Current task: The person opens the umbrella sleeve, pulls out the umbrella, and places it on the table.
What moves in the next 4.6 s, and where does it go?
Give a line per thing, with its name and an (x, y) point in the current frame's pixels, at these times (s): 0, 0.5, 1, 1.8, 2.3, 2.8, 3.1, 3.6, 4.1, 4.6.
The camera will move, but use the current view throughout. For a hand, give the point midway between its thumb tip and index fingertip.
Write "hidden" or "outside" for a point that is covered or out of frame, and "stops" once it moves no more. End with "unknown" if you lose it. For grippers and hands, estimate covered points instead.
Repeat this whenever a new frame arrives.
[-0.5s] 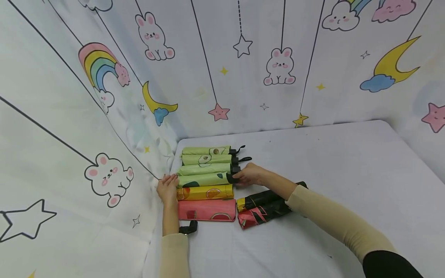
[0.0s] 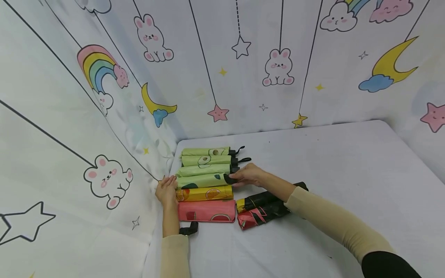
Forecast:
black umbrella with yellow tip: (230, 178) (229, 178) (227, 179) (231, 175) (232, 175) (234, 175) (235, 176) (238, 176) (241, 176) (242, 177)
right hand: (232, 177) (229, 177) (230, 176) (236, 172) (240, 171) (244, 172) (247, 172) (252, 172) (257, 172) (260, 172)

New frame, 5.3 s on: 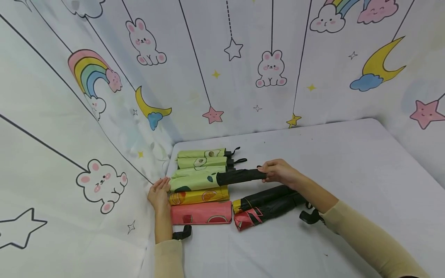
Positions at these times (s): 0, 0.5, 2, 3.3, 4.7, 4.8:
black umbrella with yellow tip: (240, 176) (244, 176) (265, 176) (269, 186) (260, 188) (260, 188)
right hand: (262, 172) (271, 172) (296, 171) (296, 180) (270, 169) (266, 168)

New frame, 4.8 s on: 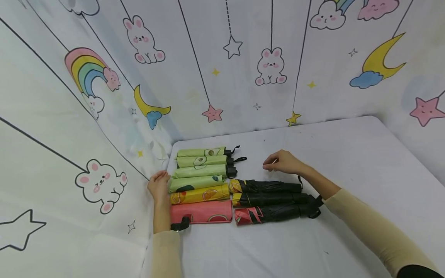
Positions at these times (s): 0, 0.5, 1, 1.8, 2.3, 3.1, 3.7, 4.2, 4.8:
right hand: (266, 167) (248, 163) (240, 167) (234, 171) (232, 171) (229, 166) (229, 163) (231, 162) (233, 162)

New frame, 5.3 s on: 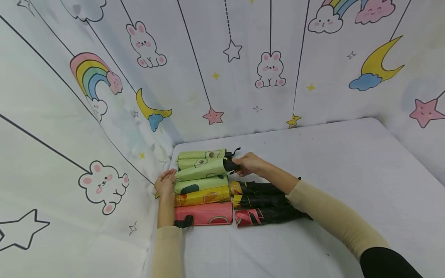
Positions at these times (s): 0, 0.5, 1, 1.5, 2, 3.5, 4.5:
black umbrella with green tip: (231, 164) (231, 165) (232, 165) (233, 165) (236, 165) (240, 167) (240, 169)
right hand: (234, 164) (236, 164) (239, 163) (244, 162) (249, 163) (254, 165) (255, 167)

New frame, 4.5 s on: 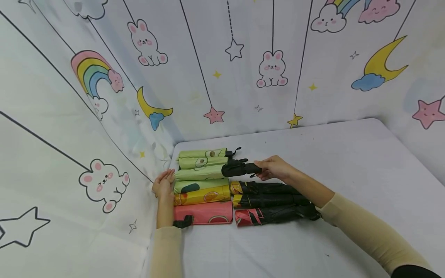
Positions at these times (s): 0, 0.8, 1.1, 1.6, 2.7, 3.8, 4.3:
black umbrella with green tip: (241, 168) (241, 170) (241, 171) (241, 171) (241, 171) hidden (256, 153)

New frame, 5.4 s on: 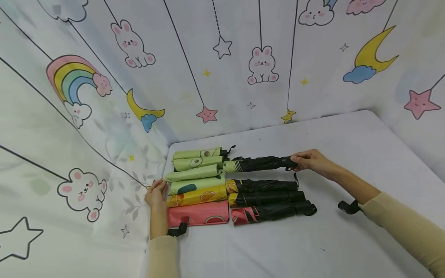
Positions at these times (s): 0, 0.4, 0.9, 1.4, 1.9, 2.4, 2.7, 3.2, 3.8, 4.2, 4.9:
black umbrella with green tip: (259, 164) (255, 170) (253, 174) (251, 174) (238, 172) stops
left hand: (163, 180) (162, 182) (165, 182) (164, 181) (161, 174) (162, 165) (164, 160) (169, 158) (173, 161) stops
right hand: (293, 159) (291, 165) (290, 172) (288, 175) (280, 165) (263, 156) (249, 155) (238, 155) (230, 159) (228, 161) (225, 162)

